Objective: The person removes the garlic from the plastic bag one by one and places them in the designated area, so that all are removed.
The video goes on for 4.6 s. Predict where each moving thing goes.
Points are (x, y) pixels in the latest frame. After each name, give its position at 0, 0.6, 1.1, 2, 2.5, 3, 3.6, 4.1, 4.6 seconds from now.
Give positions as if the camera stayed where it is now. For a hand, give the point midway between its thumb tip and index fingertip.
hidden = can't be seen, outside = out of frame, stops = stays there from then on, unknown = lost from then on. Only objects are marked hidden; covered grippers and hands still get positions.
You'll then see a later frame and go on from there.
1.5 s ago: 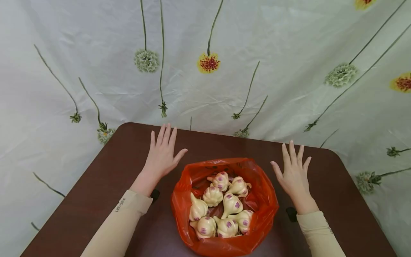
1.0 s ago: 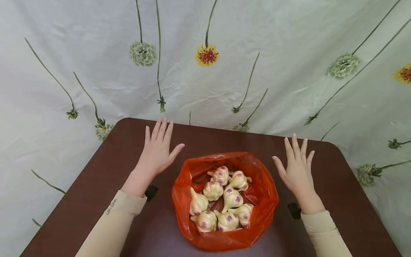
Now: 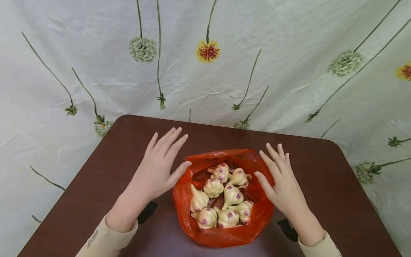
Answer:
left hand: (180, 149) (194, 176) (187, 183) (182, 185) (182, 184) (180, 181) (179, 181) unknown
right hand: (250, 162) (227, 180) (229, 176) (234, 179) (233, 179) (230, 177) (229, 178) (228, 181) (227, 181)

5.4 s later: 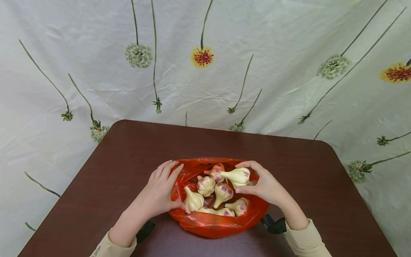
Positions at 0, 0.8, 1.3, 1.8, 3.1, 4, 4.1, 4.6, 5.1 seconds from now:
white garlic bulb with purple marks: (239, 177) (278, 161) (284, 168) (278, 178) (274, 178) stops
right hand: (228, 177) (265, 159) (273, 164) (267, 175) (264, 157) (217, 174) (216, 177) (215, 185) (213, 191)

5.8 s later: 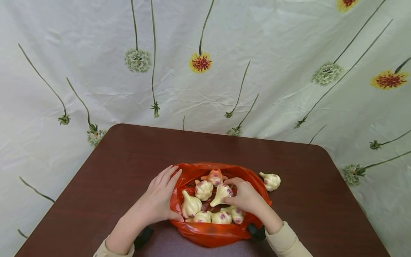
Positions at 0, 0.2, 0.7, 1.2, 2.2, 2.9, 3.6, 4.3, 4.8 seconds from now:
white garlic bulb with purple marks: (223, 193) (224, 190) (228, 184) (247, 169) (288, 192) (283, 195) stops
right hand: (214, 191) (215, 188) (220, 182) (240, 167) (281, 188) (274, 190) (275, 175) (230, 169) (209, 176)

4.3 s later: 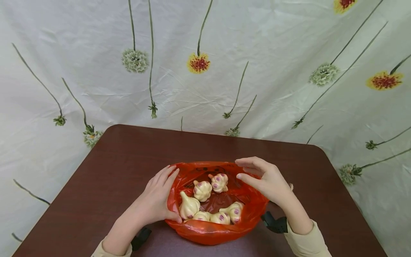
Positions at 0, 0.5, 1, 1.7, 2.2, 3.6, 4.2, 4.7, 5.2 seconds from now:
white garlic bulb with purple marks: (219, 183) (219, 183) (220, 183) (223, 185) (224, 185) (277, 171) (284, 198) (278, 210) (277, 210)
right hand: (229, 169) (207, 177) (208, 179) (210, 184) (211, 184) (267, 171) (274, 196) (266, 208) (263, 207)

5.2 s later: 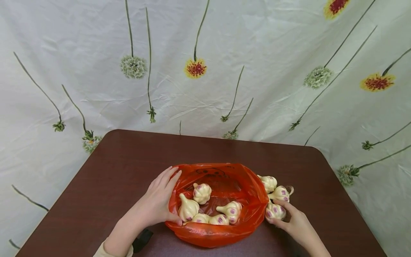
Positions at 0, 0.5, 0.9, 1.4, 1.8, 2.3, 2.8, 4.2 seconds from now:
white garlic bulb with purple marks: (202, 193) (202, 193) (202, 193) (202, 193) (202, 193) (202, 193) (202, 193) (212, 180)
right hand: (262, 209) (267, 207) (263, 194) (239, 172) (214, 171) (195, 182) (192, 192) (204, 179)

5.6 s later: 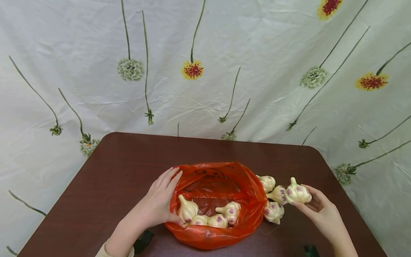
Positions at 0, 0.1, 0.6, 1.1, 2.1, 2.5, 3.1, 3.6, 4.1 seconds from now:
white garlic bulb with purple marks: (297, 193) (299, 197) (295, 210) (293, 212) (290, 214) stops
right hand: (289, 193) (291, 196) (286, 208) (283, 209) (257, 178) (240, 176) (219, 192) (219, 205) (218, 212)

